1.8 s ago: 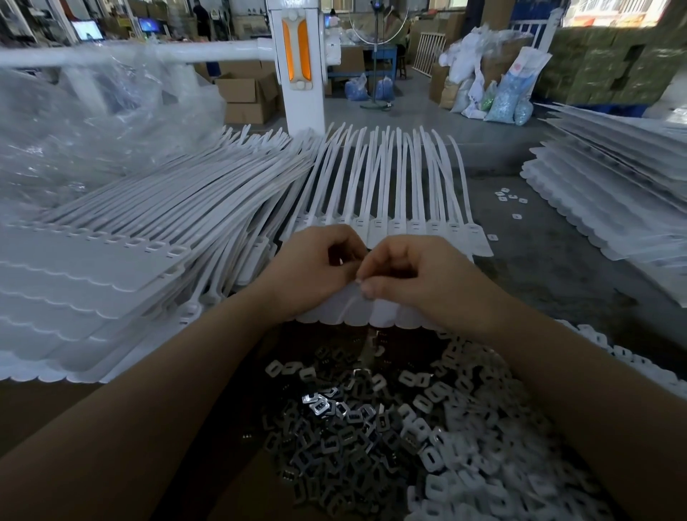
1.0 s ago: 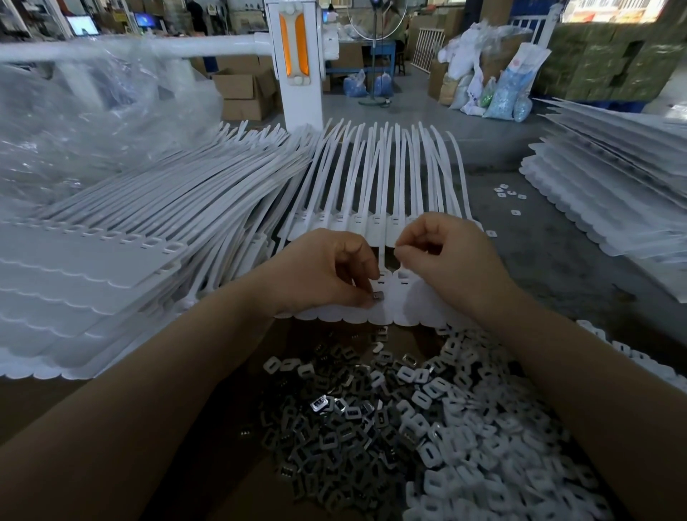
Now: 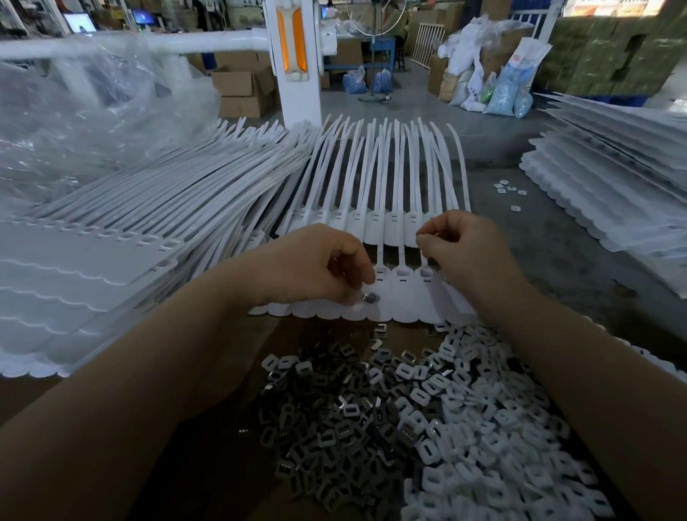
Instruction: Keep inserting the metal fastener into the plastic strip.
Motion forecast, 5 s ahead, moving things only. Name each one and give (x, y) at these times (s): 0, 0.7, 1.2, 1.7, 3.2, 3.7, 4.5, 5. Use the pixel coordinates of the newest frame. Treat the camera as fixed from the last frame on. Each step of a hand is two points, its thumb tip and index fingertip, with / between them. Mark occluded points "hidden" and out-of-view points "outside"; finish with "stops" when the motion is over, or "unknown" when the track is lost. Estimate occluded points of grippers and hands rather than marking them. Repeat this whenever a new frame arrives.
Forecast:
small metal fastener: (365, 293) (375, 280) (385, 272) (395, 252) (405, 272) stops
left hand: (361, 301)/(375, 285) (374, 281)/(376, 284) (384, 271)/(374, 268) (390, 252)/(390, 252) (411, 262)/(402, 265) (413, 268)/(399, 265) (389, 273)/(415, 276) (396, 266)/(412, 271)
right hand: (421, 234)/(417, 235) (419, 235)/(415, 237) (418, 236)/(416, 237) (392, 236)/(394, 252) (426, 224)/(420, 229) stops

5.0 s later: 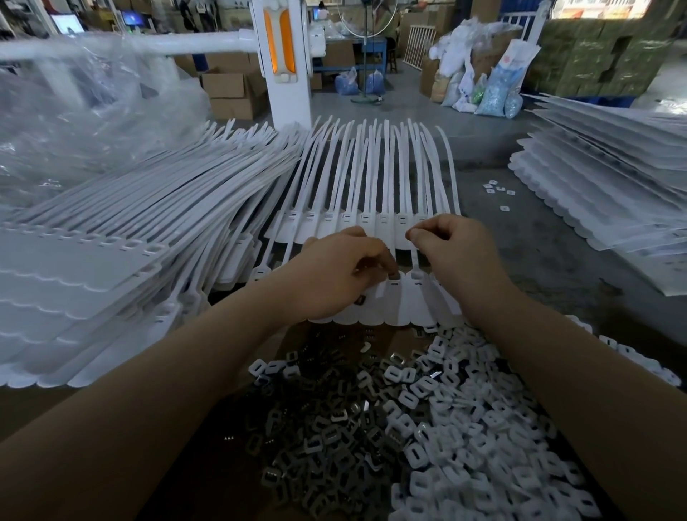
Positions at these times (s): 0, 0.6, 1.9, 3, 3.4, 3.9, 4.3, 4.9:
small metal fastener: (360, 300) (360, 300) (360, 299) (380, 247) (382, 253) (407, 263) (414, 277) (416, 277)
left hand: (384, 266)/(401, 271) (382, 266)/(396, 265) (366, 307)/(371, 296) (374, 243)/(374, 243) (380, 247)/(378, 247) (414, 256)/(407, 260) (424, 273)/(407, 269) (421, 271)/(413, 267)
right hand: (412, 226)/(407, 230) (411, 225)/(406, 230) (412, 226)/(406, 231) (383, 243)/(378, 247) (386, 241)/(382, 247) (436, 213)/(421, 210) (433, 219)/(419, 213) (433, 219)/(419, 213)

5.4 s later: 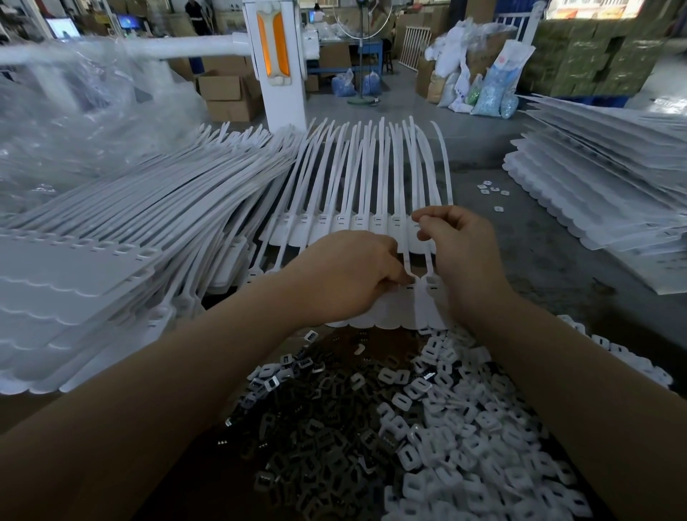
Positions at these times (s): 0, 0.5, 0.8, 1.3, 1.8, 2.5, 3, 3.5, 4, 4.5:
small metal fastener: hidden hidden hidden (395, 377) (390, 304) (369, 253) (374, 253) (390, 278) hidden hidden
left hand: (397, 277)/(416, 276) (403, 275)/(418, 276) (400, 276)/(414, 272) (399, 381)/(408, 365) (393, 299)/(396, 305) (363, 253)/(366, 253) (361, 260)/(369, 254) (371, 288)/(373, 285) (370, 288)/(387, 262) (382, 291)/(393, 271)
right hand: (426, 220)/(412, 215) (426, 220)/(411, 215) (427, 219)/(413, 212) (427, 220)/(413, 215) (415, 222)/(402, 219) (372, 249)/(372, 251) (378, 244)/(380, 250) (389, 261)/(394, 269) (395, 256)/(395, 258) (396, 243)/(393, 248)

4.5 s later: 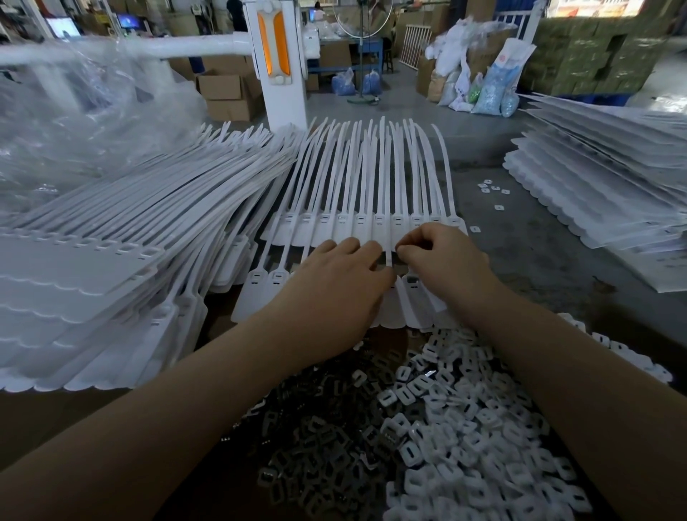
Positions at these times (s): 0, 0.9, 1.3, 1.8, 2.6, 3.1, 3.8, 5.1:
white plastic seal strip sheet: (391, 307) (400, 299) (400, 297) (400, 297) (400, 297) (400, 297) (377, 302) (384, 302)
small metal fastener: hidden (397, 352) (403, 352) (385, 303) (359, 285) (354, 282) (384, 279) (399, 275)
left hand: (383, 290)/(395, 270) (402, 339)/(397, 327) (408, 353)/(416, 340) (384, 298)/(386, 308) (357, 300)/(362, 301) (351, 285)/(348, 287) (377, 317)/(383, 275) (371, 281)/(401, 256)
right hand: (397, 243)/(394, 247) (401, 235)/(399, 240) (399, 236)/(397, 242) (391, 238)/(386, 237) (361, 280)/(361, 280) (364, 265)/(364, 271) (396, 252)/(401, 260) (411, 254)/(399, 252)

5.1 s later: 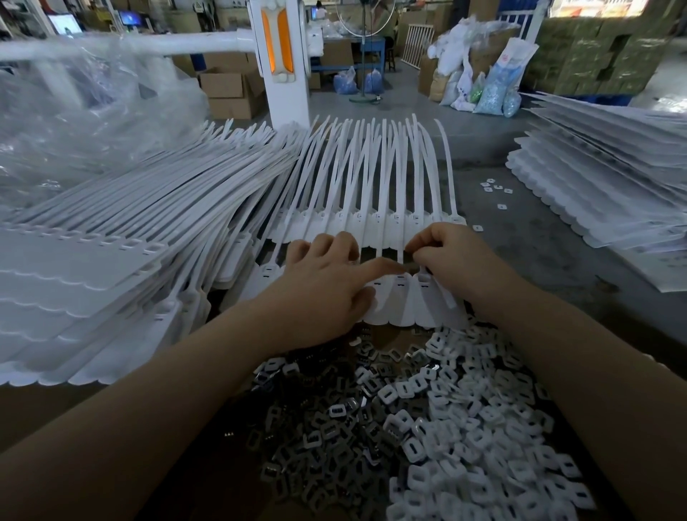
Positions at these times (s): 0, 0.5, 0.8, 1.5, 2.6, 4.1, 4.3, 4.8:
small metal fastener: hidden hidden hidden (391, 375) (369, 266) (425, 279) stops
left hand: (374, 280)/(404, 255) (378, 280)/(410, 271) (374, 296)/(403, 274) (393, 372)/(405, 366) (366, 271)/(363, 273) (425, 272)/(404, 277) (419, 273)/(404, 277) (429, 270)/(419, 275)
right hand: (413, 253)/(402, 252) (414, 250)/(403, 251) (416, 248)/(404, 250) (422, 235)/(409, 240) (374, 254)/(373, 255) (434, 219)/(418, 220) stops

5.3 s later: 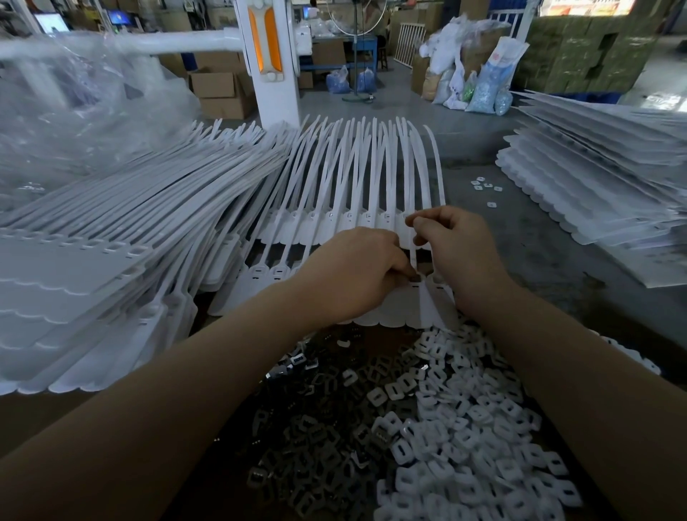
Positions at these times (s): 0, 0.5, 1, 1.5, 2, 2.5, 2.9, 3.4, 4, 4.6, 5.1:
small metal fastener: hidden hidden hidden (382, 366) (385, 364) (365, 253) (366, 247) (370, 251) (375, 243) (377, 233) (379, 236)
left hand: (408, 270)/(419, 270) (391, 277)/(403, 276) (371, 372)/(383, 348) (384, 361)/(384, 359) (388, 353)/(378, 353) (363, 251)/(364, 263) (363, 246)/(363, 261) (367, 245)/(373, 260) (367, 239)/(370, 248) (370, 233)/(371, 239) (372, 230)/(370, 241)
right hand: (422, 217)/(407, 218) (422, 216)/(407, 217) (421, 217)/(407, 217) (420, 217)/(406, 217) (421, 218)/(407, 218) (386, 230)/(383, 227) (368, 248)/(366, 241) (371, 240)/(374, 244) (389, 233)/(379, 243) (381, 234)/(377, 241) (381, 235)/(377, 245)

